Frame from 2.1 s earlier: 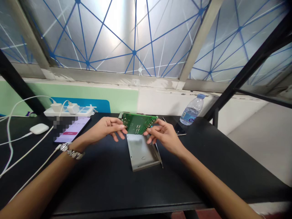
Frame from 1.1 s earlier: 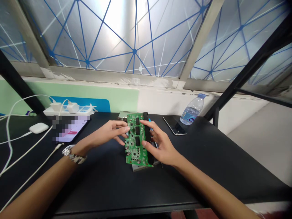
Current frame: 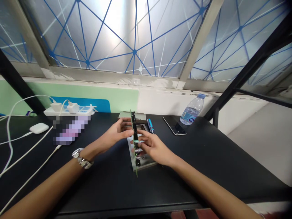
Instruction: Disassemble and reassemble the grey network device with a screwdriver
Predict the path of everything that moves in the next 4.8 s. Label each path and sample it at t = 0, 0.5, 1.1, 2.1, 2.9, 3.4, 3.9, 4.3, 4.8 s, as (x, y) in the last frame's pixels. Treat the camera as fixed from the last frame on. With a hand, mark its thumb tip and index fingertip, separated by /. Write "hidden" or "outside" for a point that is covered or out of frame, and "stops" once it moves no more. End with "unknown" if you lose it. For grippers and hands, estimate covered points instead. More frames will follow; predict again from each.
green circuit board with black network ports: (135, 140) (136, 139) (133, 141) (136, 138) (139, 138) (139, 136) (140, 132) stops
left hand: (133, 130)/(134, 121) (135, 129)/(136, 123) (137, 130)/(135, 121) (133, 126)/(135, 120) (136, 128)/(141, 124) (137, 127)/(139, 124) (130, 126)/(135, 121) (128, 133)/(135, 125) (130, 139)/(143, 140)
right hand: (137, 144)/(132, 131) (137, 141)/(130, 131) (135, 150)/(129, 135) (142, 134)/(134, 131) (140, 143)/(132, 125) (139, 152)/(133, 123) (146, 138)/(139, 124) (148, 132)/(143, 120) (151, 132)/(145, 117)

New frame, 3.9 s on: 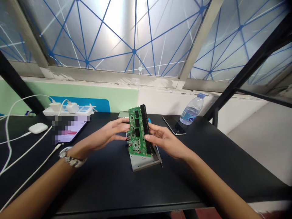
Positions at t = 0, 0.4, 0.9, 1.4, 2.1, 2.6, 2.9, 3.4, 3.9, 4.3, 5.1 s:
green circuit board with black network ports: (139, 131) (138, 131) (138, 130) (132, 136) (132, 143) (133, 131) (135, 128) (137, 129) (136, 126) (139, 122) (141, 135)
left hand: (129, 126)/(135, 120) (127, 132)/(135, 124) (129, 138)/(142, 139) (134, 150)/(141, 124) (128, 137)/(125, 110) (125, 131)/(119, 102) (125, 129)/(120, 101) (125, 128)/(122, 102) (128, 127)/(119, 135) (120, 122)/(124, 131) (129, 129)/(128, 142)
right hand: (145, 138)/(138, 123) (148, 132)/(142, 120) (150, 131)/(144, 116) (152, 128)/(150, 118) (134, 161)/(137, 147) (143, 149)/(147, 146) (148, 137)/(150, 137) (146, 134)/(149, 138) (146, 133)/(148, 136) (146, 132)/(146, 133) (150, 135)/(144, 116)

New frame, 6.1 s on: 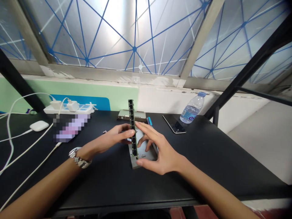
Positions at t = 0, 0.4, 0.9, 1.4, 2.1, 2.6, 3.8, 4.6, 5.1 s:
green circuit board with black network ports: (133, 130) (132, 130) (132, 129) (131, 128) (130, 127) (131, 128) (133, 137) (140, 131) (138, 132)
left hand: (134, 131)/(139, 129) (135, 130)/(137, 128) (136, 130)/(137, 128) (135, 128)/(134, 127) (134, 127)/(134, 126) (135, 129)/(136, 128) (129, 134)/(146, 132) (128, 118)/(139, 127) (132, 129)/(139, 127)
right hand: (140, 164)/(137, 124) (137, 162)/(137, 129) (138, 160)/(140, 142) (138, 158)/(139, 160) (136, 160)/(138, 158) (139, 159)/(139, 160) (153, 150)/(155, 150) (143, 146)/(152, 148) (145, 137)/(145, 140)

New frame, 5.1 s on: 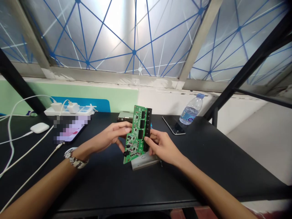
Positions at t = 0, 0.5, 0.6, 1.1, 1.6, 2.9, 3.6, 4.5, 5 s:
green circuit board with black network ports: (138, 133) (141, 136) (140, 137) (133, 135) (139, 144) (138, 128) (140, 139) (132, 139) (132, 140)
left hand: (132, 130)/(138, 129) (135, 144)/(145, 136) (137, 149)/(145, 136) (134, 148)/(134, 115) (131, 144)/(134, 114) (127, 128)/(125, 135) (127, 129)/(128, 136) (134, 135)/(141, 128) (133, 134)/(140, 127)
right hand: (145, 138)/(145, 141) (145, 137)/(143, 135) (145, 137)/(143, 134) (150, 132)/(146, 128) (145, 142)/(148, 143) (147, 132)/(149, 136) (153, 139)/(147, 123) (147, 154)/(141, 125) (147, 156)/(141, 126)

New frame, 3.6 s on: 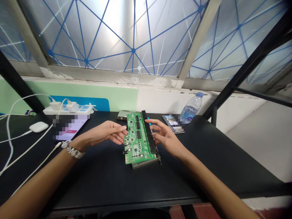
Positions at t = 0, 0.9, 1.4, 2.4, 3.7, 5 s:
green circuit board with black network ports: (139, 137) (132, 138) (131, 138) (138, 134) (145, 140) (137, 135)
left hand: (127, 128)/(127, 135) (133, 134)/(140, 126) (132, 133)/(139, 126) (134, 129)/(136, 127) (137, 131)/(140, 128) (133, 129)/(134, 121)
right hand: (152, 137)/(146, 122) (146, 152)/(140, 124) (146, 154)/(140, 125) (145, 138)/(141, 124) unknown

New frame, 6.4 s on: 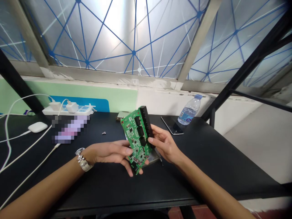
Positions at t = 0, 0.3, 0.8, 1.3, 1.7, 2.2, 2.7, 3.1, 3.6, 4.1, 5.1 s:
green circuit board with black network ports: (138, 138) (132, 131) (137, 140) (131, 138) (136, 132) (137, 128) (137, 129) (137, 124) (137, 134) (137, 132) (138, 131)
left hand: (134, 153)/(147, 152) (136, 151)/(140, 139) (131, 141)/(130, 111) (126, 133)/(121, 105) (124, 132)/(122, 106) (127, 131)/(124, 131) (126, 127)/(124, 134) (127, 128)/(126, 133) (127, 129)/(128, 131) (131, 135)/(137, 128) (138, 140)/(137, 129)
right hand: (147, 140)/(141, 125) (153, 133)/(151, 118) (146, 148)/(141, 140) (138, 165)/(139, 148) (141, 141)/(147, 139) (145, 134)/(146, 134) (145, 135)/(150, 139) (147, 133)/(147, 131) (150, 134)/(147, 120) (149, 149)/(147, 116) (140, 155)/(143, 120)

